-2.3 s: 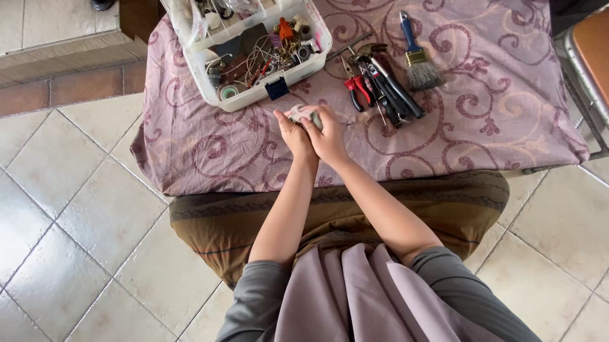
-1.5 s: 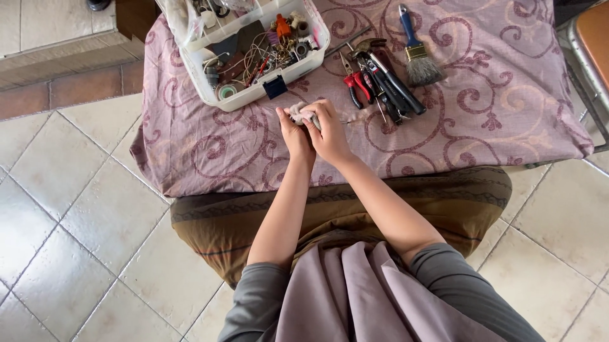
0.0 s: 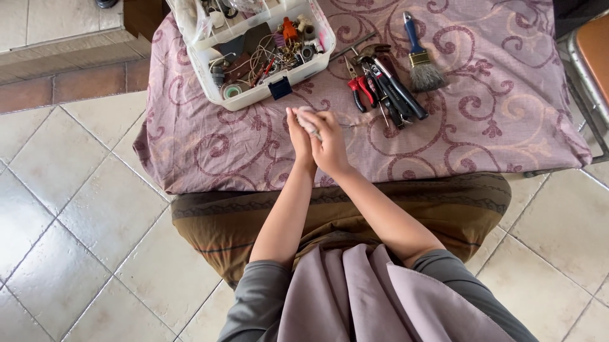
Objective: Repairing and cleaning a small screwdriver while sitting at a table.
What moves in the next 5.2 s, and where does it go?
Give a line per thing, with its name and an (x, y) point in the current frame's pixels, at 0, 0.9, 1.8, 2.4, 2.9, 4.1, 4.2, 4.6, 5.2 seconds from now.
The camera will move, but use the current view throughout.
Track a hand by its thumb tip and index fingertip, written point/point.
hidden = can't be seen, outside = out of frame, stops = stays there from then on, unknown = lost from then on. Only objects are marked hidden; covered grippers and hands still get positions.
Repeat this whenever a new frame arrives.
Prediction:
small pinkish-grey cleaning rag: (309, 123) (320, 119) (330, 135) (323, 124) (338, 139) (337, 142) (337, 143) (331, 150) (336, 141)
left hand: (289, 109)/(309, 114) (289, 106)/(301, 113) (271, 121)/(291, 119) (283, 112)/(302, 115) (272, 119)/(293, 117) (275, 114)/(294, 116) (274, 117)/(291, 116) (294, 112)/(297, 122) (285, 109)/(299, 114)
right hand: (312, 123)/(307, 110) (319, 119)/(314, 111) (329, 120)/(325, 114) (322, 121)/(317, 117) (342, 119)/(339, 121) (339, 132)/(337, 124) (342, 131)/(344, 121) (329, 127)/(329, 120) (339, 122)/(337, 129)

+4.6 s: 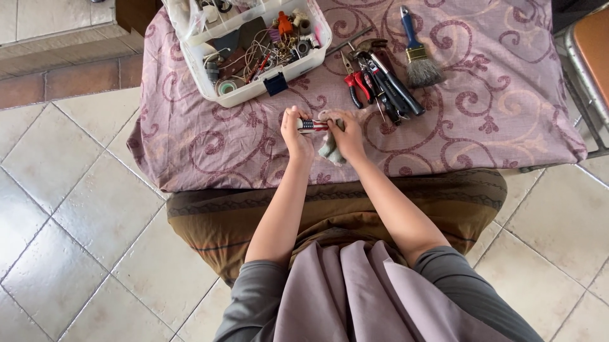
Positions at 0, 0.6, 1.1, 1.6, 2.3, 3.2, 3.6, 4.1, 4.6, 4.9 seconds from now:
small pinkish-grey cleaning rag: (331, 144) (337, 135) (336, 137) (309, 116) (303, 116) (314, 117) (341, 133) (342, 125) (311, 115) (342, 128)
left hand: (294, 106)/(297, 117) (284, 104)/(299, 109) (282, 105)/(290, 113) (283, 104)/(295, 109) (275, 112)/(297, 109) (287, 102)/(300, 110) (284, 105)/(299, 114) stops
right hand: (329, 122)/(330, 114) (339, 116)/(338, 124) (337, 121)/(335, 126) (305, 119)/(303, 112) (301, 119)/(300, 114) (309, 118)/(310, 114) (345, 118)/(350, 110) (344, 116)/(349, 109) (307, 116)/(305, 111) (344, 113)/(345, 109)

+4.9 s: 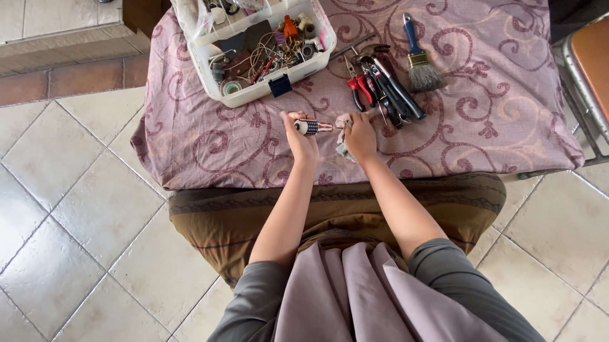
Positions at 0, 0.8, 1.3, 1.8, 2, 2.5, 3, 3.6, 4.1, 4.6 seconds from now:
small pinkish-grey cleaning rag: (343, 136) (343, 134) (344, 136) (334, 134) (332, 135) (326, 115) (346, 139) (324, 123) (331, 128) (341, 145)
left hand: (283, 112)/(298, 116) (300, 99)/(309, 109) (305, 105)/(313, 111) (306, 104)/(310, 109) (305, 104)/(310, 110) (307, 107)/(312, 111) (306, 106)/(311, 109) (298, 110)/(308, 114) (302, 107)/(317, 111) (300, 109)/(306, 116)
right hand: (345, 121)/(346, 117) (347, 125)/(351, 116) (344, 137)/(352, 118) (342, 115)/(335, 112) (343, 111)/(330, 109) (327, 116)/(324, 110) (349, 121)/(352, 118) (322, 121)/(322, 116) (334, 113)/(328, 113) (346, 127)/(348, 126)

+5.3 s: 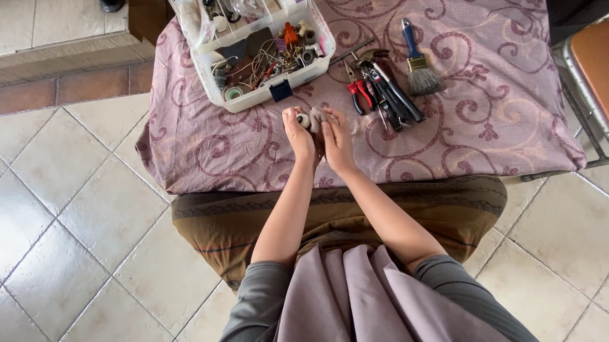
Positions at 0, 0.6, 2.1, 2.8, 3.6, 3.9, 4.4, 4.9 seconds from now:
screwdriver with stars-and-stripes handle: (305, 121) (309, 120) (316, 130) (307, 127) (300, 130) (300, 128) (311, 135) (308, 130)
small pinkish-grey cleaning rag: (319, 122) (323, 121) (338, 149) (310, 125) (305, 123) (311, 134) (334, 148) (307, 126)
left hand: (288, 109)/(301, 113) (292, 106)/(303, 111) (293, 110)/(295, 120) (287, 112)/(304, 115) (282, 116)/(299, 119) (276, 115)/(291, 119) (292, 122)/(284, 127) (283, 112)/(298, 118)
right hand: (327, 121)/(321, 113) (323, 125)/(327, 111) (338, 135)/(340, 129) (313, 128)/(310, 119) (305, 123)/(303, 118) (314, 141)/(306, 128) (335, 133)/(336, 129) (309, 129)/(305, 119)

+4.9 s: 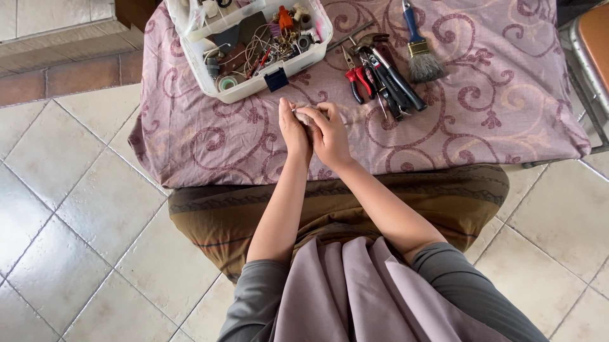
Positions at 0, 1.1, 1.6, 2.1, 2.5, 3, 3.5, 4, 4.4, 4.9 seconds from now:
screwdriver with stars-and-stripes handle: (306, 120) (311, 125) (312, 118) (314, 118) (316, 119) (317, 112) (316, 116) stops
small pinkish-grey cleaning rag: (304, 116) (339, 139) (326, 125) (311, 112) (333, 127) (307, 114) (341, 130) (330, 138) (338, 136) (332, 140)
left hand: (280, 101)/(296, 107) (284, 104)/(291, 120) (284, 100)/(293, 108) (285, 100)/(302, 102) (290, 100)/(299, 109) (287, 100)/(302, 105) (277, 106)/(293, 114) (277, 108)/(290, 121) (283, 107)/(288, 113) (273, 106)/(289, 115)
right hand: (307, 119)/(302, 108) (339, 123)/(335, 114) (329, 108)/(325, 104) (316, 117)/(308, 111) (332, 111)/(326, 108) (310, 119)/(305, 112) (344, 111)/(344, 102) (326, 118)/(322, 117) (340, 119)/(337, 111) (329, 120)/(323, 116)

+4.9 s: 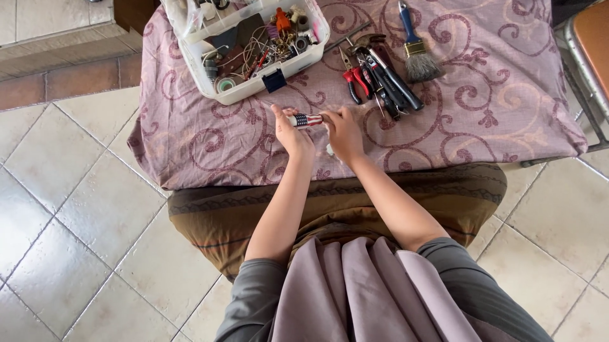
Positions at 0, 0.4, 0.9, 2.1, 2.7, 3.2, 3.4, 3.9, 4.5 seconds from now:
small pinkish-grey cleaning rag: (330, 141) (338, 139) (338, 138) (334, 143) (338, 139) (299, 114) (326, 128) (299, 116) (318, 119)
left hand: (271, 107)/(287, 116) (291, 103)/(300, 115) (292, 101)/(298, 114) (276, 104)/(291, 109) (279, 101)/(286, 112) (280, 106)/(289, 103) (280, 104)/(286, 104) (271, 106)/(286, 100) (281, 100)/(299, 105)
right hand: (326, 120)/(320, 116) (341, 119)/(334, 112) (335, 117)/(332, 111) (327, 118)/(327, 121) (336, 118)/(335, 112) (304, 120)/(297, 108) (322, 117)/(315, 113) (302, 125)/(293, 116) (316, 116)/(312, 107)

